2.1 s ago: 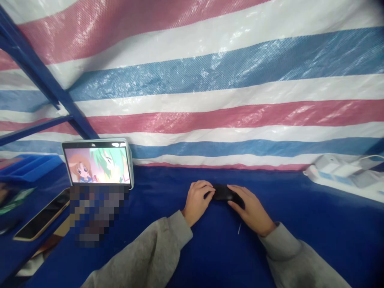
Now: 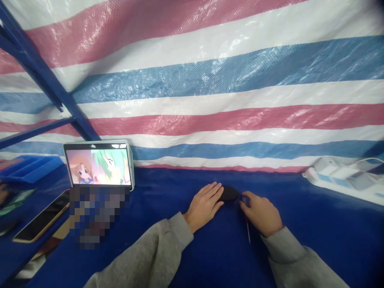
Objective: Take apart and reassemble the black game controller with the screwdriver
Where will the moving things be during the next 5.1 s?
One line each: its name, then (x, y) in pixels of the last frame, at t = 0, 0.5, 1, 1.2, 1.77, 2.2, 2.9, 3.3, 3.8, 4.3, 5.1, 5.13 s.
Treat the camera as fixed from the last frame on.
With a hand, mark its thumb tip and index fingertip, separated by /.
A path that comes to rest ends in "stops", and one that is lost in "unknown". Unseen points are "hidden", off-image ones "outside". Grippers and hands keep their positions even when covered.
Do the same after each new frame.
black mouse-shaped controller: (225, 194) (227, 197) (229, 199) stops
small red and clear screwdriver: (247, 219) (245, 182) (249, 182) (249, 185) (248, 185) (248, 186) (249, 186) (251, 186) (251, 187) (251, 185) (254, 184) (254, 185)
left hand: (223, 202)/(226, 189) (224, 204)/(229, 193) (227, 207)/(230, 196) stops
right hand: (242, 198)/(242, 195) (247, 180)/(249, 172) (251, 183)/(255, 173) (251, 184)/(255, 174) (247, 185)/(251, 175) (251, 187)/(252, 175) (250, 188)/(254, 175) (252, 188)/(258, 174) (254, 188)/(260, 174) (252, 187)/(256, 173) (251, 187)/(259, 173) (252, 186)/(260, 173)

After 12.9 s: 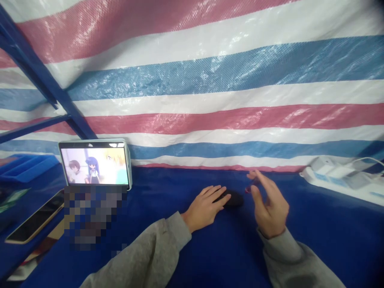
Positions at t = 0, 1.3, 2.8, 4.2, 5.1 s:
right hand: (253, 187)/(255, 171) (252, 185)/(258, 168) (249, 185)/(263, 169) (251, 185)/(257, 172) (250, 186)/(255, 171)

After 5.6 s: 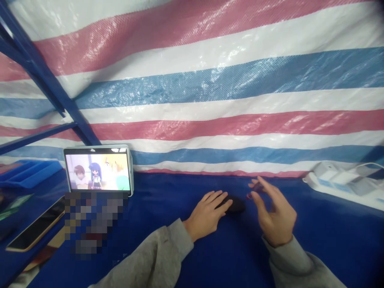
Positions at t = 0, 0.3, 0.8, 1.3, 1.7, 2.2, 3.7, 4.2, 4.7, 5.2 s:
black mouse-shaped controller: (232, 205) (232, 204) (232, 205) (232, 205) (232, 205) (232, 206) (226, 200) (218, 194) (228, 204) (229, 204)
small red and clear screwdriver: (253, 190) (256, 189) (259, 189) (253, 190) (251, 191) (252, 191) (239, 209) (230, 224) stops
left hand: (224, 212)/(233, 202) (224, 212)/(233, 202) (224, 212)/(233, 203) (224, 213)/(233, 203) (225, 213)/(232, 202) (224, 213)/(233, 203) (218, 212)/(228, 195) (215, 195)/(215, 185) (222, 202)/(225, 192) (228, 214)/(223, 190)
right hand: (254, 192)/(257, 177) (253, 190)/(259, 175) (258, 191)/(267, 175) (256, 191)/(258, 176) (254, 193)/(255, 176) (252, 191)/(257, 177) (241, 200)/(246, 191) (234, 222)/(235, 222) (227, 211)/(226, 192) (232, 211)/(229, 194)

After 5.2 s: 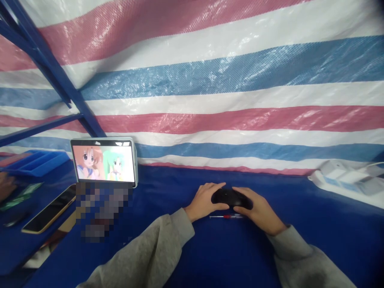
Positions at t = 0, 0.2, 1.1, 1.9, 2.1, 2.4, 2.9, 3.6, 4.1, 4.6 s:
black mouse-shaped controller: (232, 198) (232, 198) (231, 190) (233, 191) (232, 200) stops
green and brown circuit board: hidden hidden (226, 200) (229, 200) (230, 190) (233, 188) stops
left hand: (230, 207)/(226, 184) (228, 211)/(226, 185) (219, 190)/(219, 178) (223, 198)/(223, 192) (226, 192)/(226, 185) (228, 191)/(229, 184) (225, 193)/(232, 185) (226, 193)/(228, 182) stops
right hand: (234, 205)/(232, 189) (233, 204)/(233, 189) (242, 192)/(239, 181) (246, 190)/(242, 184) (239, 197)/(238, 184) (239, 196)/(239, 182) (241, 195)/(240, 183) (243, 192)/(244, 203) (241, 193)/(240, 183) (239, 196)/(238, 182)

